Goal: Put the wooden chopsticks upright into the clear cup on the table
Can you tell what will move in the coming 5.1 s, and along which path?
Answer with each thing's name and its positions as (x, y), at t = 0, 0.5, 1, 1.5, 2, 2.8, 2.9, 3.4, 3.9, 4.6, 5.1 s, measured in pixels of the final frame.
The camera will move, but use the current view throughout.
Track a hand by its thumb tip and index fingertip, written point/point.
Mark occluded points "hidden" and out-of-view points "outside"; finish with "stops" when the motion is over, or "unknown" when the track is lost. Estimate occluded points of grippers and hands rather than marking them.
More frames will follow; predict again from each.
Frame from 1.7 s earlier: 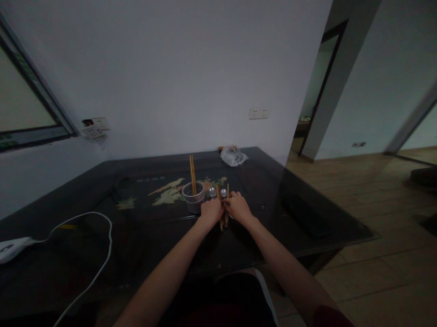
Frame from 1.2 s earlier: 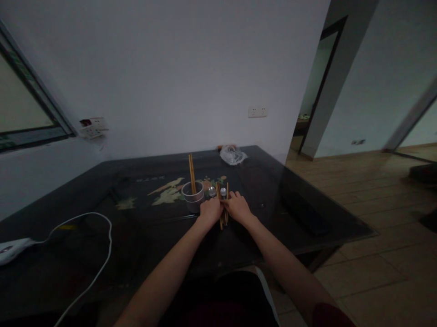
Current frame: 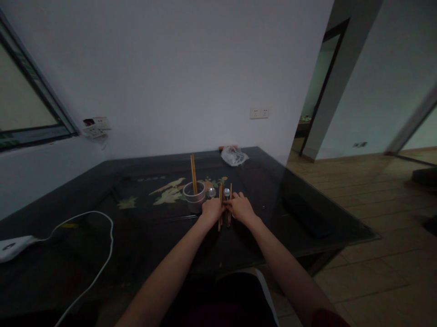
pair of wooden chopsticks: (221, 206) (221, 206) (221, 204) (225, 201) (230, 195) (204, 191) (205, 192) (203, 196) (203, 197) (198, 194) (164, 161)
left hand: (224, 205)/(218, 205) (225, 205)/(219, 204) (224, 203)/(219, 204) (228, 201)/(224, 202) (232, 201)/(227, 198) (204, 189)/(204, 188) (205, 190)/(204, 188) (202, 191)/(202, 191) (203, 193)/(203, 193) (199, 190)/(199, 192) (168, 161)/(167, 162)
right hand: (227, 206)/(224, 203) (227, 205)/(224, 203) (227, 205)/(225, 202) (231, 193)/(229, 196) (228, 190)/(229, 198) (204, 197)/(204, 201) (205, 198)/(204, 202) (203, 204)/(203, 208) (203, 206)/(203, 210) (203, 202)/(201, 206) (204, 210)/(206, 192)

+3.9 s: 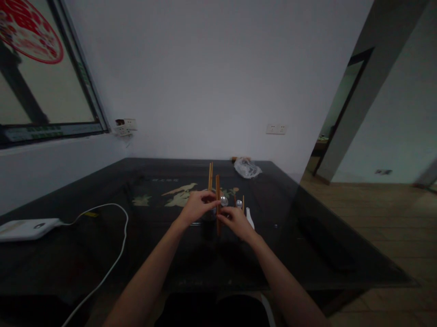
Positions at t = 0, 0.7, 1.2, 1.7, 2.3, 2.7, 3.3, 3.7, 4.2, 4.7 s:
pair of wooden chopsticks: (218, 205) (214, 202) (191, 167) (203, 174) (204, 183) stops
left hand: (220, 201)/(219, 202) (217, 198)/(216, 200) (195, 167)/(192, 168) (205, 172)/(203, 173) (207, 182)/(204, 184) (207, 184)/(205, 186) (208, 184)/(206, 186) (209, 184)/(206, 187) (212, 180)/(209, 182) (212, 180)/(209, 182)
right hand: (217, 215)/(216, 219) (218, 211)/(215, 215) (216, 219)/(219, 201) (205, 220)/(213, 198) (205, 219)/(212, 201) stops

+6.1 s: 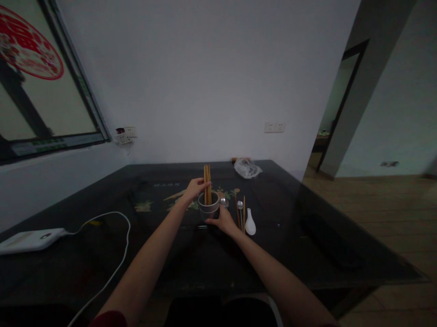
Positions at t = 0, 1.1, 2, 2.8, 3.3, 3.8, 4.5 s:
left hand: (213, 183)/(211, 184) (195, 191)/(197, 187) (233, 225)/(231, 229) (233, 226)/(232, 229) (234, 216)/(235, 225) (236, 216)/(233, 223) (235, 220)/(235, 225)
right hand: (206, 222)/(212, 204) (210, 224)/(214, 199) (237, 211)/(240, 211) (237, 211)/(239, 211) (234, 203)/(234, 208) (231, 203)/(231, 209) (243, 210)/(247, 211)

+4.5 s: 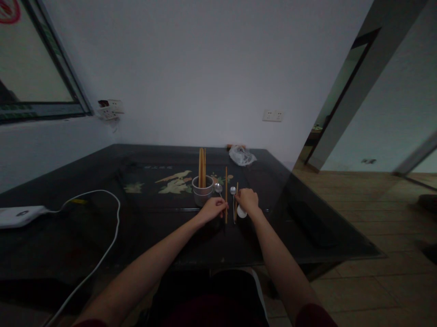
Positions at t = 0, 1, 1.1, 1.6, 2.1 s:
single wooden chopstick: (237, 202) (233, 195) (231, 192) (228, 190) (228, 190)
right hand: (235, 195)/(239, 197) (233, 188)/(232, 192) (230, 187)/(231, 193) (227, 186)/(230, 192) (226, 186)/(228, 191)

